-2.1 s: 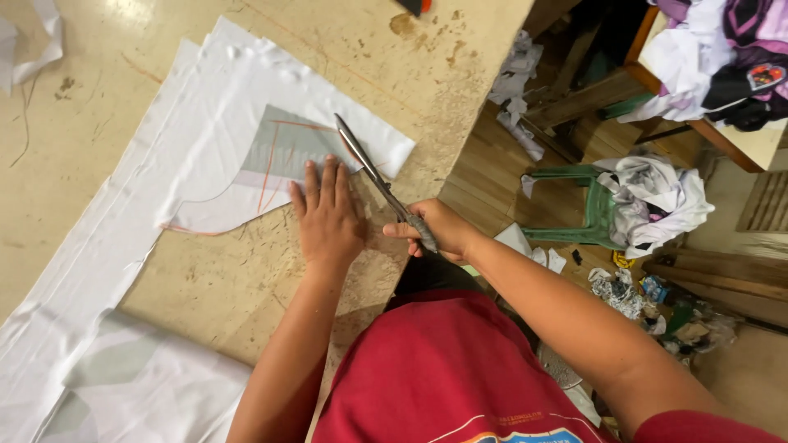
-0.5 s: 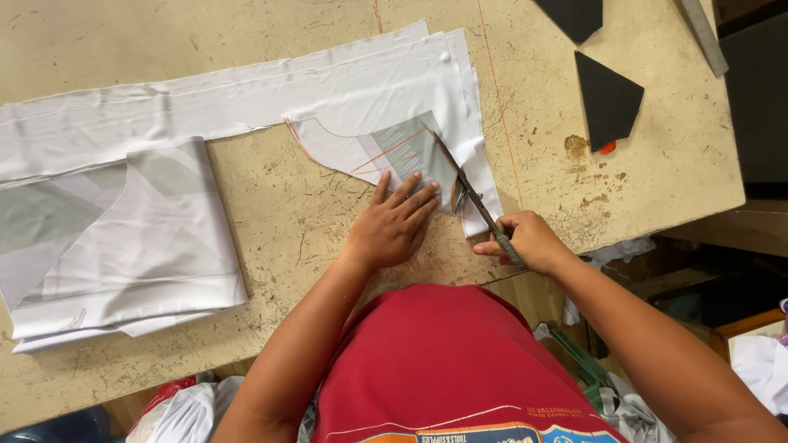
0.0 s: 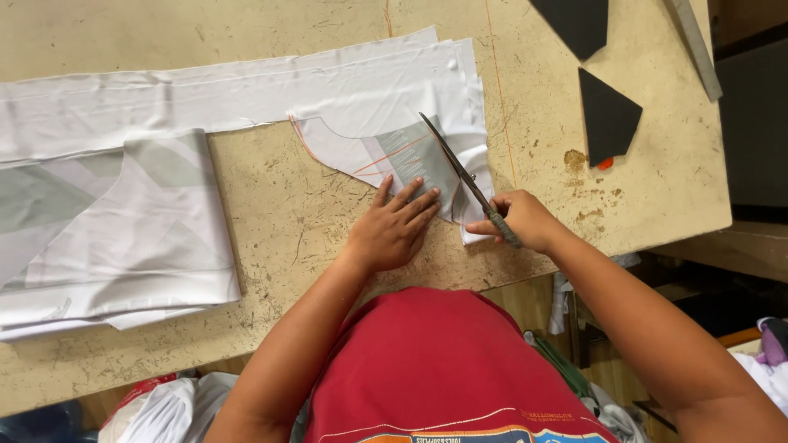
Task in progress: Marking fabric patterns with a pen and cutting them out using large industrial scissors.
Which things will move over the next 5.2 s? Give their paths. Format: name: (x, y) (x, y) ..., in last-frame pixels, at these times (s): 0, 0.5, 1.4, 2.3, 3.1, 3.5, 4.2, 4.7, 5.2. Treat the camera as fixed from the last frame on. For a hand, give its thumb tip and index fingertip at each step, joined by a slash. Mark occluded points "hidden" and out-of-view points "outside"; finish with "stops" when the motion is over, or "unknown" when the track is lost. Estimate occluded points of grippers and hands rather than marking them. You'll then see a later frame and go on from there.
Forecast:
large metal scissors: (474, 188) (509, 153) (476, 112) (443, 132) (467, 115) (553, 106) stops
long white fabric strip: (295, 89) (295, 89) (295, 89) (295, 89) (295, 89) (295, 89) (257, 96) (297, 122) (747, 334)
left hand: (424, 230)/(438, 205) (447, 228)/(436, 208) (447, 229)/(437, 213) (442, 228)/(433, 216) (447, 229)/(438, 214) (448, 227)/(440, 210) (89, 145)/(65, 138) (304, 75)/(306, 60) (497, 340)/(500, 337)
right hand: (468, 231)/(490, 230) (526, 191)/(540, 175) (524, 126)/(523, 98) (483, 149)/(487, 119) (495, 161)/(500, 140) (560, 152)/(567, 132) (351, 55)/(362, 21) (291, 109)/(303, 55) (744, 353)/outside

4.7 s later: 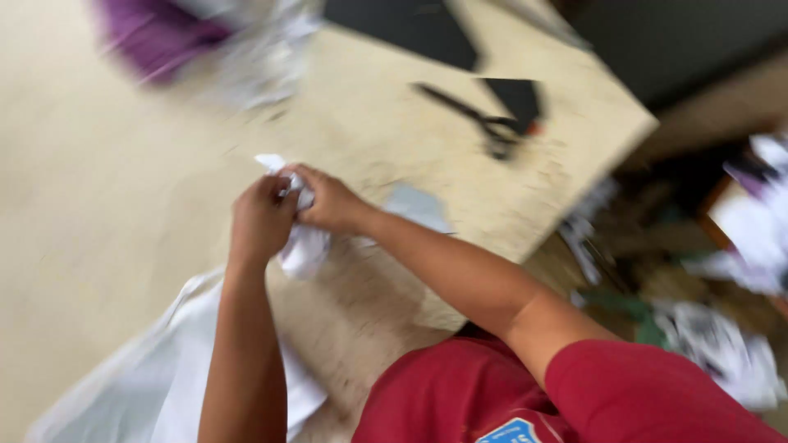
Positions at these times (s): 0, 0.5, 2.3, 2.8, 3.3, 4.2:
long white fabric strip: (299, 228) outside hidden hidden hidden hidden
left hand: (294, 191)/(288, 180) (545, 300)/(546, 298) unknown
right hand: (296, 219)/(285, 178) (722, 201)/(757, 170) outside outside outside (766, 305)/(755, 299)

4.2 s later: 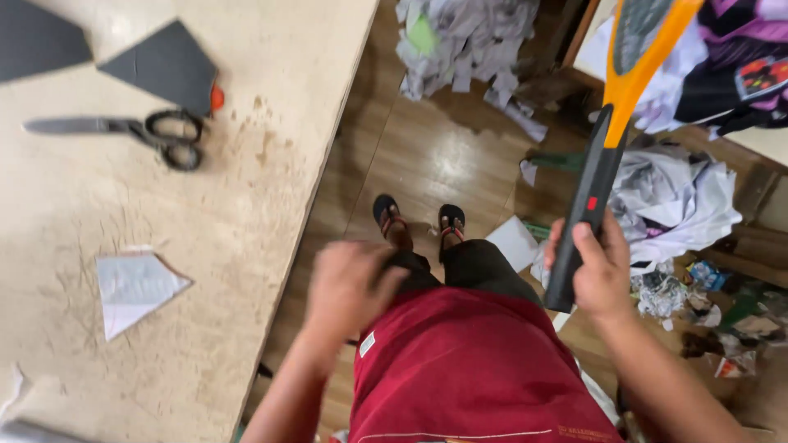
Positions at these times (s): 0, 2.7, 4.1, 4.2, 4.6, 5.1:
orange electric fly swatter: (622, 96) hidden hidden hidden (512, 204) (312, 313)
right hand: (579, 226)/(573, 215) (417, 287)/(424, 280) (410, 409)/(421, 405) (405, 420)/(418, 415) (499, 224)/(495, 228) (364, 335)/(365, 331)

